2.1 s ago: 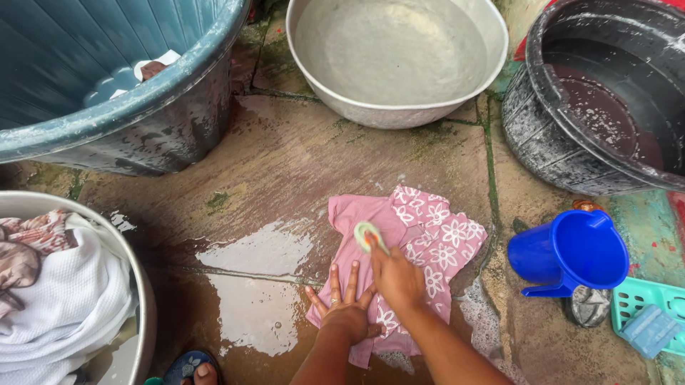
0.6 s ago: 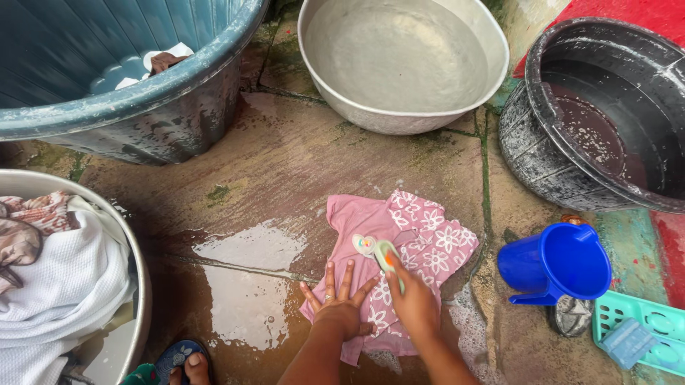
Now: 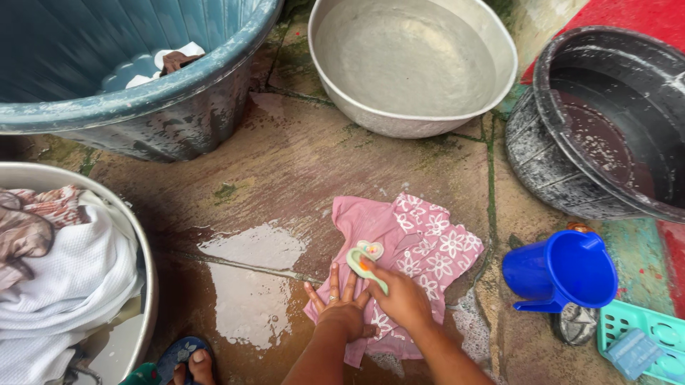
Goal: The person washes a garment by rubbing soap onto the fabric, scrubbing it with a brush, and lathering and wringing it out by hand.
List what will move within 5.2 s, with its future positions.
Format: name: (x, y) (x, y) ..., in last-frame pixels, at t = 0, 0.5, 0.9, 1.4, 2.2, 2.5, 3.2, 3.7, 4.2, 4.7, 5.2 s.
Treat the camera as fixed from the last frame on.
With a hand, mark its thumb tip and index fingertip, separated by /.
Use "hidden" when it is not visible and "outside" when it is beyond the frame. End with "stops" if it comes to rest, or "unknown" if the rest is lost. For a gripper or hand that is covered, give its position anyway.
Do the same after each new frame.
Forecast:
pale green scrub brush with orange dot: (366, 266) (389, 214) (373, 234) (365, 264) (373, 280) (363, 251) (374, 288) (370, 283) (372, 275) (375, 289) (373, 285)
left hand: (378, 334)/(377, 282) (380, 337)/(381, 281) (379, 320)/(377, 280) (367, 302)/(369, 287) (363, 325)/(366, 302) (361, 325)/(364, 305) (359, 318)/(366, 304) (362, 321)/(364, 311) (360, 318)/(364, 307) (359, 323)/(362, 309) (359, 320)/(359, 310)
right hand: (376, 274)/(379, 252) (385, 229)/(383, 211) (372, 248)/(369, 229) (373, 283)/(363, 260) (380, 300)/(366, 274) (370, 269)/(365, 245) (376, 310)/(376, 280) (370, 301)/(372, 273) (373, 296)/(373, 271) (374, 309)/(373, 281) (373, 304)/(371, 275)

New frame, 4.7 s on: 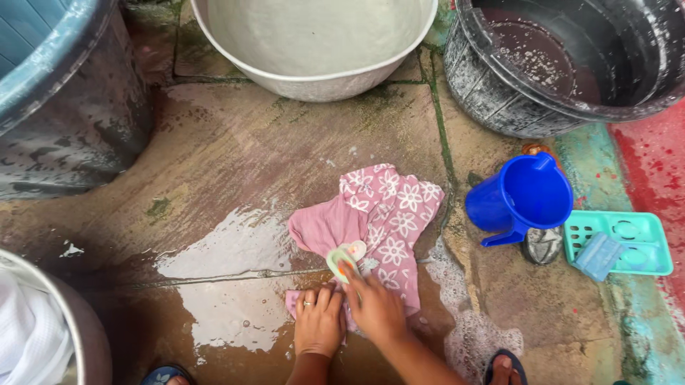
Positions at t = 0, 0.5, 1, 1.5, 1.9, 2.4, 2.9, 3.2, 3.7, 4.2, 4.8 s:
pale green scrub brush with orange dot: (346, 268) (342, 266) (335, 268) (331, 264) (330, 264) (323, 261) (311, 248) (293, 229) (322, 245) (336, 264) (346, 219)
right hand: (348, 289)/(341, 261) (346, 284)/(338, 256) (341, 282)/(336, 256) (343, 281)/(329, 257) (341, 281)/(330, 259) (332, 276)/(321, 255) (324, 266)/(316, 243) (306, 246)/(295, 226) (334, 261)/(323, 240) (349, 276)/(338, 254) (352, 235)/(352, 214)

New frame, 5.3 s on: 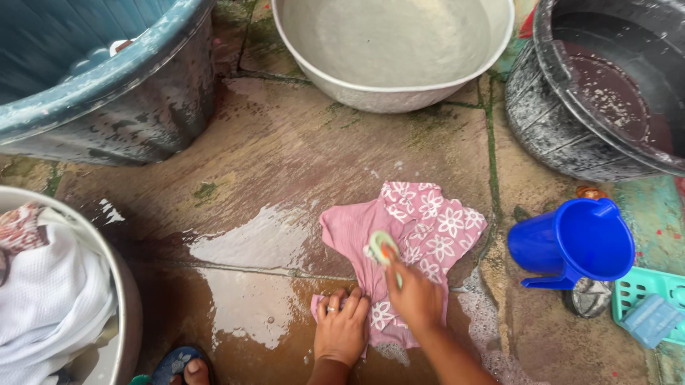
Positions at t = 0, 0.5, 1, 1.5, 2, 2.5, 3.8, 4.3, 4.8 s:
pink floral garment: (397, 255) (396, 258) (397, 268) (386, 281) (446, 302) (456, 351) (462, 325) (463, 325) (452, 290)
pale green scrub brush with orange dot: (385, 252) (375, 261) (473, 279) (474, 359) outside outside outside outside hidden
left hand: (362, 316)/(364, 298) (364, 316)/(364, 301) (367, 325)/(356, 301) (366, 298)/(372, 284) (454, 285)/(415, 271) (440, 305)/(420, 337) (440, 295)/(449, 303) (445, 286)/(465, 291) (386, 286)/(388, 272)
right hand: (389, 271)/(389, 248) (376, 281)/(374, 256) (454, 286)/(470, 265) (421, 311)/(426, 307) (447, 273)/(430, 269) (466, 313)/(426, 326) (481, 301)/(481, 306) (491, 291)/(506, 293) (514, 291)/(515, 278)

